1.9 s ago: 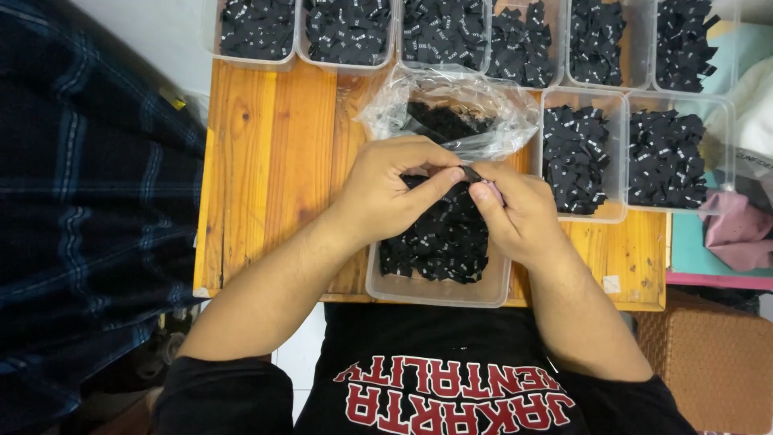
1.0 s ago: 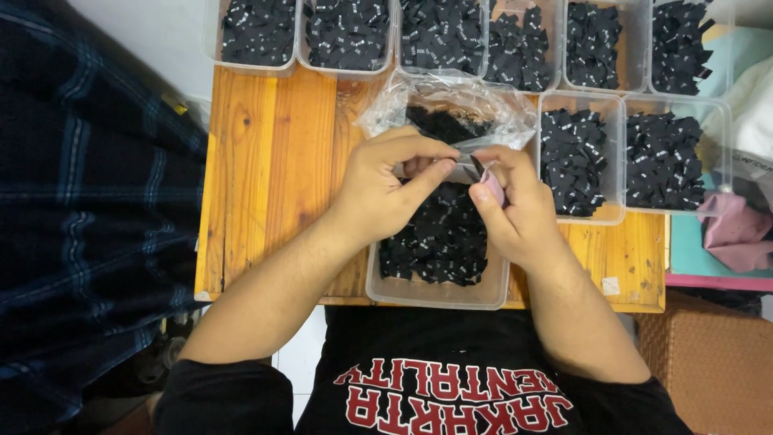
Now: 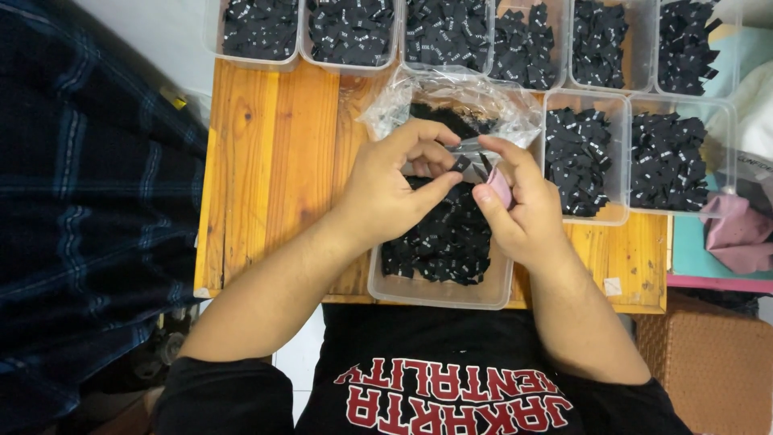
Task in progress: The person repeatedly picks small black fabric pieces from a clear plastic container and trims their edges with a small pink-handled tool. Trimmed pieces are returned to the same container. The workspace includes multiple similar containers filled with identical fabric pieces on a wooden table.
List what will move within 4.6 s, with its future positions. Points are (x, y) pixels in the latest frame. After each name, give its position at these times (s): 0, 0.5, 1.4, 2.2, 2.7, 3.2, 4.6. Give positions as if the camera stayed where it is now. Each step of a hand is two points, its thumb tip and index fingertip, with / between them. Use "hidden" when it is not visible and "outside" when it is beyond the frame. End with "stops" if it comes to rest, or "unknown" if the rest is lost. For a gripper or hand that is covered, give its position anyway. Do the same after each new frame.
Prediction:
pink-handled thread snips: (495, 180) (512, 185) (517, 189) (494, 188) stops
small black fabric label: (461, 163) (471, 182) (474, 180) (465, 168) (469, 172) stops
left hand: (458, 175)/(457, 142) (466, 186)/(474, 166) stops
right hand: (480, 183)/(485, 133) (483, 181)/(481, 174) (488, 181)/(486, 175) (486, 184)/(474, 175) stops

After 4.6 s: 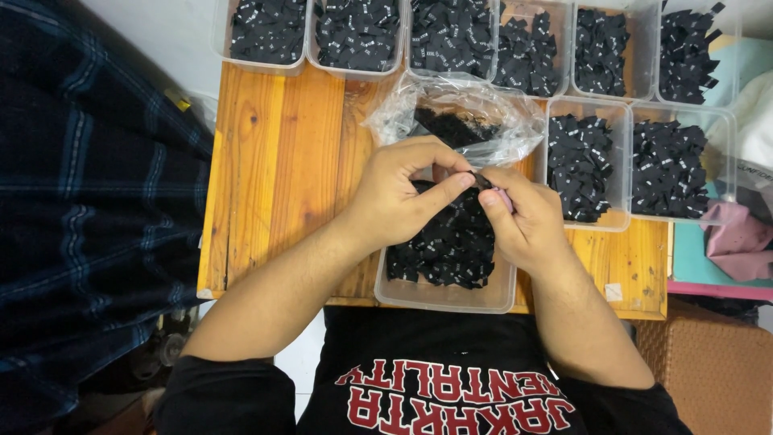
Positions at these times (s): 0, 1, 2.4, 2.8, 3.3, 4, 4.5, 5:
pink-handled thread snips: (498, 192) (499, 189) (497, 183) (498, 183) (500, 184) (517, 186) stops
left hand: (469, 173)/(475, 172) (466, 168)/(472, 154) (467, 180)/(481, 164) (468, 177)/(479, 159) (466, 178)/(476, 156) (255, 29)/(248, 22) (271, 42)/(272, 24) (454, 190)/(460, 182)
right hand: (485, 182)/(473, 178) (488, 184)/(478, 170) (494, 181)/(478, 167) (493, 181)/(482, 166) (497, 184)/(499, 157) (510, 193)/(516, 148) (515, 190)/(515, 151) (518, 192)/(520, 156)

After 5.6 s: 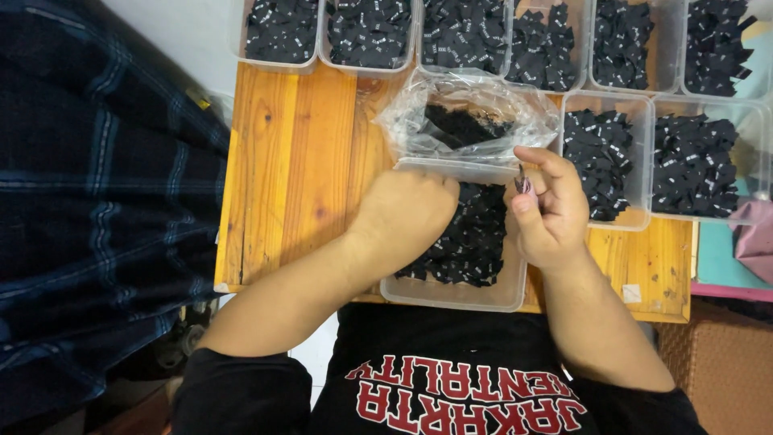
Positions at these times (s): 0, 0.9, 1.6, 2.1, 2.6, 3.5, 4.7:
pink-handled thread snips: (523, 184) (524, 187) (511, 194) (509, 195) (506, 198) (507, 190) (523, 181)
small black fabric label: hidden hidden (474, 190) (469, 190) (471, 187) (472, 182) (481, 175)
left hand: (436, 197)/(438, 201) (441, 199)/(447, 203) (461, 194)/(470, 165) (460, 203)/(469, 167) (470, 191)/(470, 185) (464, 170)/(468, 166) (472, 178)/(476, 159)
right hand: (528, 190)/(531, 149) (519, 189)/(522, 147) (478, 193)/(482, 173) (482, 193)/(485, 194) (473, 196)/(480, 195) (479, 193)/(485, 188) (491, 181)/(493, 184)

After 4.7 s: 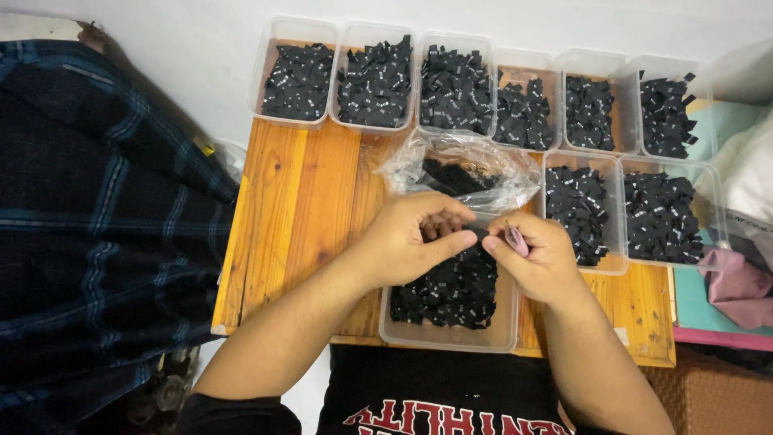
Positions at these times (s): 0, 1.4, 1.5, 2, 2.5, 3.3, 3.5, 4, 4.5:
pink-handled thread snips: (516, 239) (510, 219) (508, 219) (492, 222) (487, 227) (487, 225) (486, 223) (485, 224) (496, 219)
small black fabric label: (478, 233) (476, 214) (476, 216) (466, 208) (466, 211) (465, 207) (462, 206) (460, 207) (457, 198)
left hand: (472, 237)/(475, 220) (473, 220)/(473, 207) (475, 224)/(473, 208) (454, 204)/(457, 197) (458, 202)/(463, 198) (457, 204)/(461, 196) (455, 204)/(458, 194) stops
right hand: (486, 238)/(489, 241) (482, 217)/(477, 218) (479, 216)/(477, 217) (479, 222)/(475, 204) (470, 223)/(467, 210) (473, 220)/(469, 212) (471, 221)/(469, 212) (475, 217)/(466, 213) (487, 215)/(475, 205)

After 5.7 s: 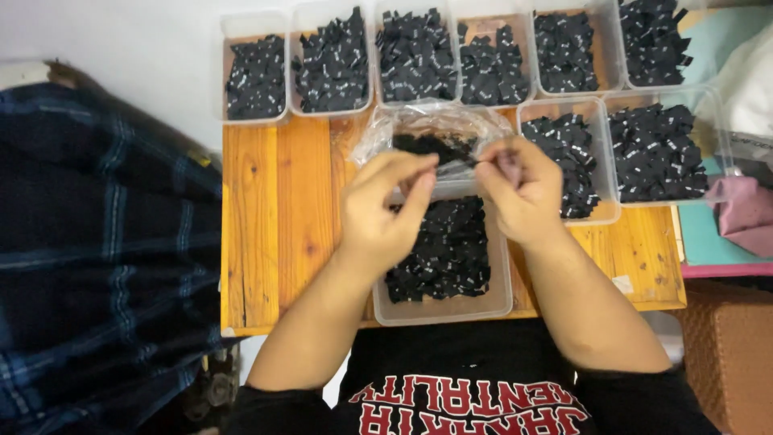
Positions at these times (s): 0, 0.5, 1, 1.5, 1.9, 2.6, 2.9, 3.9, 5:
pink-handled thread snips: (511, 167) (593, 131) (619, 118) (486, 198) (490, 199) (484, 203) (483, 204) (490, 198) (483, 202)
left hand: (436, 175)/(442, 160) (409, 222)/(430, 220) (430, 209)/(443, 205) (423, 195)/(422, 179) (420, 198)/(419, 185) (417, 198)/(416, 185) (433, 208)/(431, 187) (424, 194)/(427, 191) (440, 216)/(432, 184)
right hand: (478, 161)/(481, 157) (569, 138)/(568, 144) (595, 111)/(590, 107) (450, 203)/(450, 184) (458, 196)/(460, 198) (443, 203)/(449, 200) (442, 202)/(450, 205) (452, 197)/(451, 198) (449, 202)/(450, 204)

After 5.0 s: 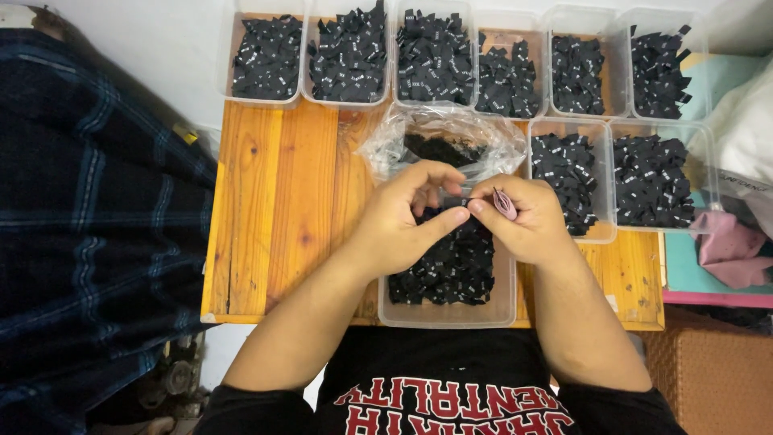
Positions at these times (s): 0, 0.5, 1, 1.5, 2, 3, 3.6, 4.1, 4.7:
pink-handled thread snips: (504, 203) (515, 198) (511, 199) (522, 193) (489, 194) (480, 201) stops
small black fabric label: (457, 202) (469, 200) (467, 199) (458, 188) stops
left hand: (465, 211)/(460, 179) (456, 200)/(458, 191) (460, 204)/(462, 193) (454, 192)/(456, 182) (454, 180)/(458, 175) stops
right hand: (470, 201)/(470, 203) (478, 194)/(474, 194) (474, 200)/(474, 196) (493, 198)/(497, 167) (480, 196)/(467, 193) (470, 195)/(458, 196) stops

